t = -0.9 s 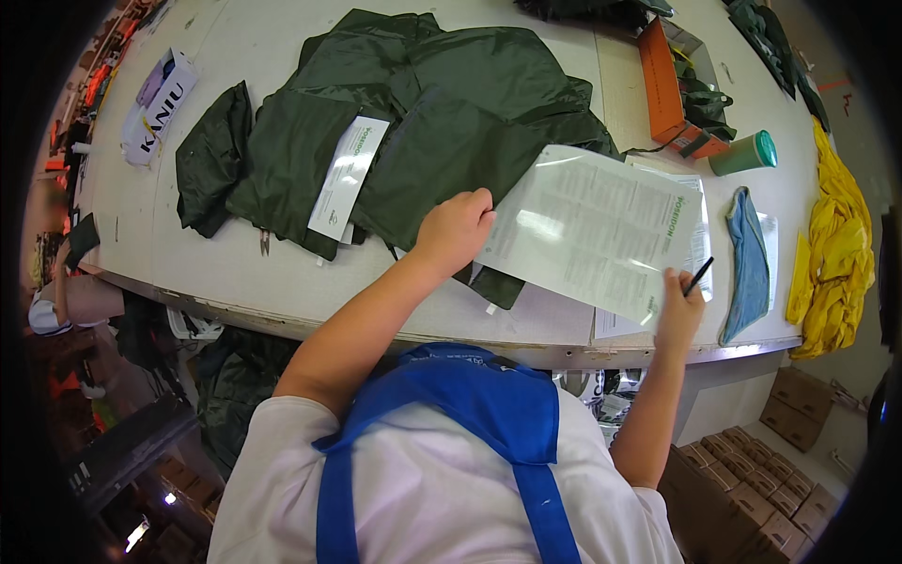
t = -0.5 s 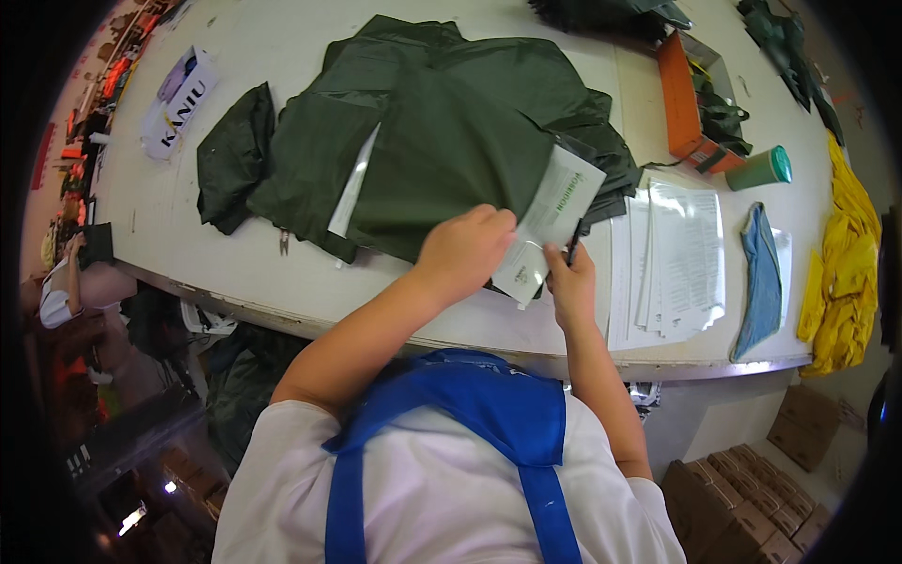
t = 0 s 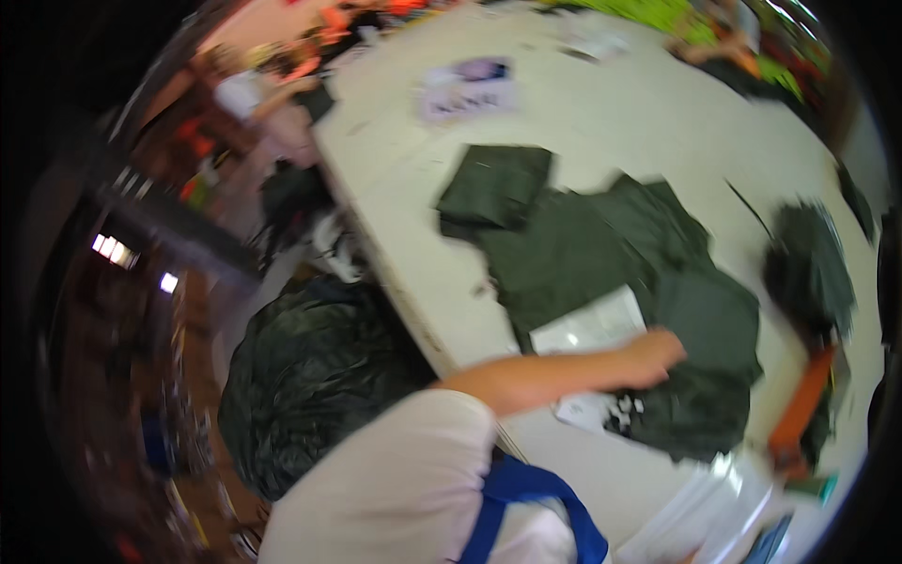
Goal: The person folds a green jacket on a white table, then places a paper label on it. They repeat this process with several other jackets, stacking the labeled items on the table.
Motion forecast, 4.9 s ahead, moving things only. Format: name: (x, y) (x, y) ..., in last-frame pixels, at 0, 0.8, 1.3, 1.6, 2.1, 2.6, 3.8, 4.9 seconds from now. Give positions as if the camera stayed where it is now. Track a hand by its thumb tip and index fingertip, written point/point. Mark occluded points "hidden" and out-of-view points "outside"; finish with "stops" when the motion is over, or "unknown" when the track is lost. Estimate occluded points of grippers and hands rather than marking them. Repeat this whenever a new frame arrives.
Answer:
dark green fabric pouch: (708, 317) (709, 307) (709, 305) (704, 317) (690, 332) (681, 363) (593, 298) (550, 283)
glossy printed label sheet: (719, 515) (742, 526) (691, 480) (690, 482) (678, 490) (660, 506) (618, 388) (566, 345)
dark green fabric pouch: hidden hidden hidden hidden hidden (717, 434) (717, 434) (686, 391)
left hand: (665, 380)/(679, 359) (667, 350)/(674, 345) (666, 343)/(674, 337) (685, 355)/(681, 356) (672, 408)/(675, 402) (651, 410)/(653, 405) (569, 376)/(577, 372) (650, 442)/(658, 438)
right hand: (720, 517)/(728, 520) outside (705, 535)/(705, 528) (708, 542)/(708, 537) (720, 537)/(719, 536) (690, 551)/(689, 546) (620, 404)/(621, 396) outside

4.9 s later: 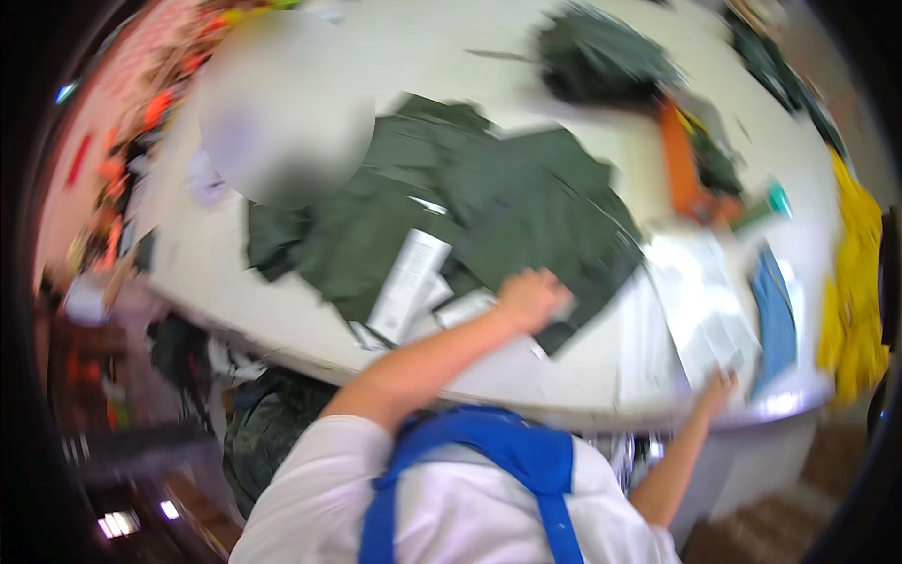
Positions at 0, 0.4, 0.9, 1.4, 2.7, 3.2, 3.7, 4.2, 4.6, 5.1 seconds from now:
dark green fabric pouch: (543, 243) (552, 253) (549, 256) (546, 253) (451, 192) (375, 231) (375, 231) (375, 231) hidden hidden
glossy printed label sheet: (700, 303) (686, 321) (685, 315) (692, 324) (560, 278) (469, 247) stops
dark green fabric pouch: hidden (524, 169) (524, 169) (524, 169) hidden (533, 195) (538, 185) (549, 237) (475, 219) (363, 244)
glossy printed label sheet: hidden hidden hidden hidden (700, 323) (694, 317) (641, 314) (612, 309) (569, 273) (412, 246)
left hand: (554, 306)/(559, 297) (539, 308)/(554, 289) (538, 303)/(548, 287) (537, 296)/(551, 281) (487, 290)/(514, 258) (516, 260)/(519, 237) (519, 242)/(521, 236) (571, 298)/(572, 295) (509, 301)/(515, 293) (517, 253)/(519, 228)
right hand: (716, 368)/(723, 371) (713, 379)/(714, 386) (706, 366)/(706, 378) (724, 386)/(719, 388) (554, 316)/(550, 306) (708, 371)/(711, 383) (697, 371)/(695, 366) (620, 333)/(615, 336) (572, 309)/(567, 301) (698, 364)/(711, 388)

